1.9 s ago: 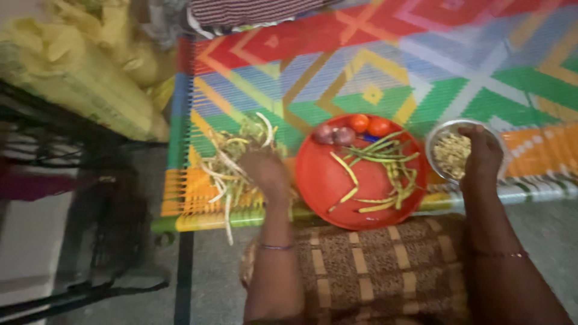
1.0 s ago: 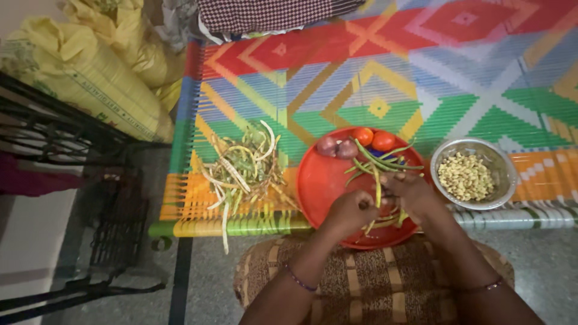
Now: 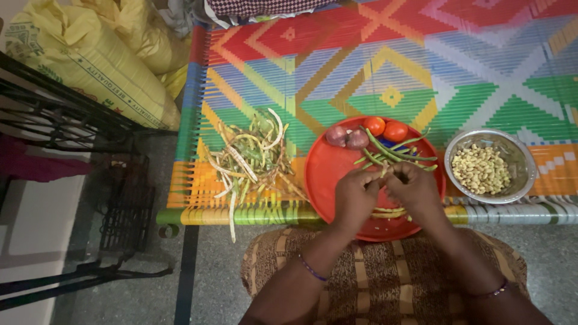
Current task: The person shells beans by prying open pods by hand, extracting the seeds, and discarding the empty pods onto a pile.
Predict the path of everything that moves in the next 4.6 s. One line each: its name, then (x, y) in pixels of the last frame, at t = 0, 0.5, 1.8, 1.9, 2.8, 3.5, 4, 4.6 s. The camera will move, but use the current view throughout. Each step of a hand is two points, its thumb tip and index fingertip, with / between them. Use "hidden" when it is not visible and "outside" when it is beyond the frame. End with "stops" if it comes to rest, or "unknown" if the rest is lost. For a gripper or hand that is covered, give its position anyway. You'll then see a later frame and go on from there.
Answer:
left hand: (379, 180)/(380, 172) (373, 177)/(379, 176) (371, 176)/(370, 175) (373, 176)/(373, 174) (370, 180)/(371, 176) (371, 179)/(373, 176) (368, 173)/(373, 170) (376, 185)/(378, 185)
right hand: (389, 175)/(386, 179) (390, 174)/(386, 176) (382, 179)/(379, 180) (374, 179)/(374, 183) (389, 176)/(384, 172) (388, 182)/(379, 173) (375, 185)/(374, 184) (387, 176)/(390, 174)

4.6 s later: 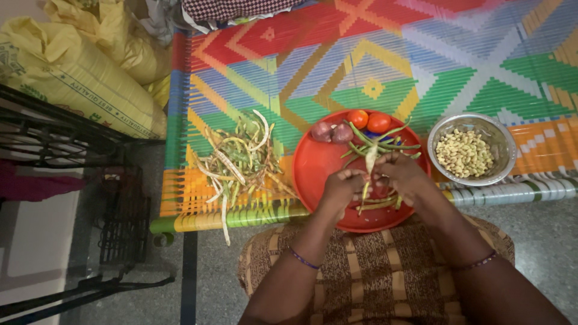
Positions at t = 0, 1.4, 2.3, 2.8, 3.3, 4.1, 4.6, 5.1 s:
yellow bean pod: (370, 164) (369, 156) (367, 156) (365, 166) (358, 157) (365, 163) (370, 164) (309, 133)
left hand: (364, 176)/(367, 176) (362, 174)/(361, 169) (365, 176)/(364, 171) (364, 175)/(366, 166) (366, 168)/(363, 163) (356, 173)/(360, 172) (358, 167)/(361, 167) (296, 142)/(296, 139)
right hand: (375, 166)/(378, 164) (370, 172)/(370, 172) (372, 174)/(372, 174) (372, 168)/(371, 169) (367, 166)/(370, 166) (370, 170)/(367, 163) (362, 171)/(358, 168) (469, 126)/(458, 131)

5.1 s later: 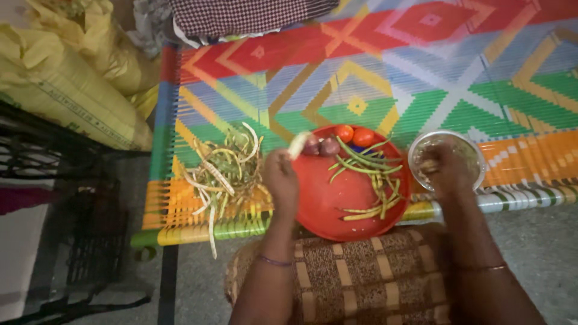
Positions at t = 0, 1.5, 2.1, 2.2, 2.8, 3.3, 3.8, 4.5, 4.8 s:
yellow bean pod: (297, 146) (221, 155) stops
long green bean pod: hidden (360, 205) (356, 213) (357, 212) (355, 231) (351, 240) (355, 222) (348, 223) (353, 213)
left hand: (285, 155)/(285, 151) (355, 179)/(358, 172) (357, 186)/(360, 184) (356, 185)/(360, 182) (358, 207)/(358, 205) (350, 226)/(355, 225) (347, 229)/(346, 225) (345, 216)/(345, 214) (350, 223)/(346, 221)
right hand: (448, 142)/(438, 146) (365, 175)/(364, 169) (364, 182)/(365, 182) (366, 177)/(365, 182) (369, 197)/(364, 202) (363, 217)/(359, 221) (359, 213)/(354, 215) (356, 218)/(356, 219) (358, 212)/(359, 217)

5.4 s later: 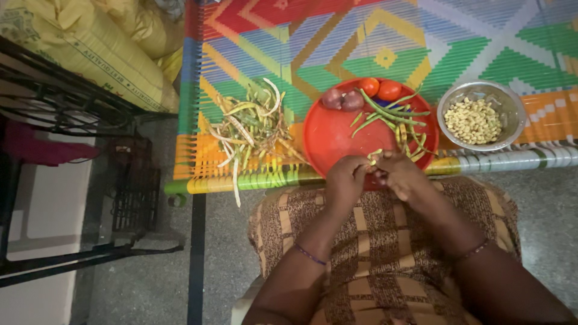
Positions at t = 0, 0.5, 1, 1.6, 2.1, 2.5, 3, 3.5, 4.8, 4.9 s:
left hand: (367, 166)/(367, 162) (360, 161)/(360, 156) (362, 155)/(364, 154) (363, 167)/(361, 157) stops

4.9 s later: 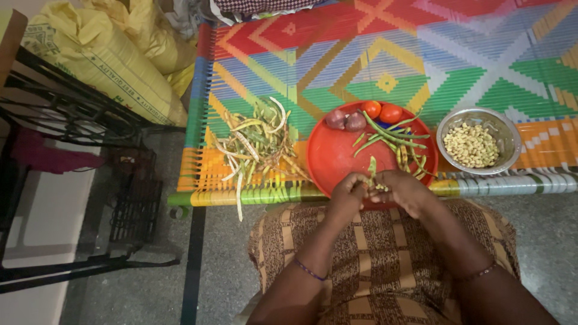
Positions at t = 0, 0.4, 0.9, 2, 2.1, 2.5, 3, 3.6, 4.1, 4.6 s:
left hand: (365, 184)/(371, 182) (362, 179)/(366, 162) (369, 177)/(361, 154) (368, 179)/(370, 179) (367, 177)/(369, 179) (368, 180)/(374, 178) (363, 179)/(369, 182) stops
right hand: (378, 174)/(369, 184) (444, 147)/(437, 152) (389, 181)/(385, 181) (378, 178)/(376, 179) (379, 177)/(376, 177) (380, 174)/(379, 175) (369, 182)/(372, 180) (382, 179)/(382, 173) (376, 182)/(375, 184) (382, 175)/(380, 177)

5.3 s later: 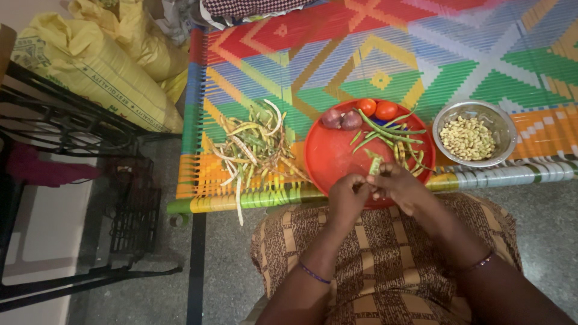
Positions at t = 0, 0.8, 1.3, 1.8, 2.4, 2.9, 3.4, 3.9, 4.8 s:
long green bean pod: (374, 168) (364, 174) (367, 169) stops

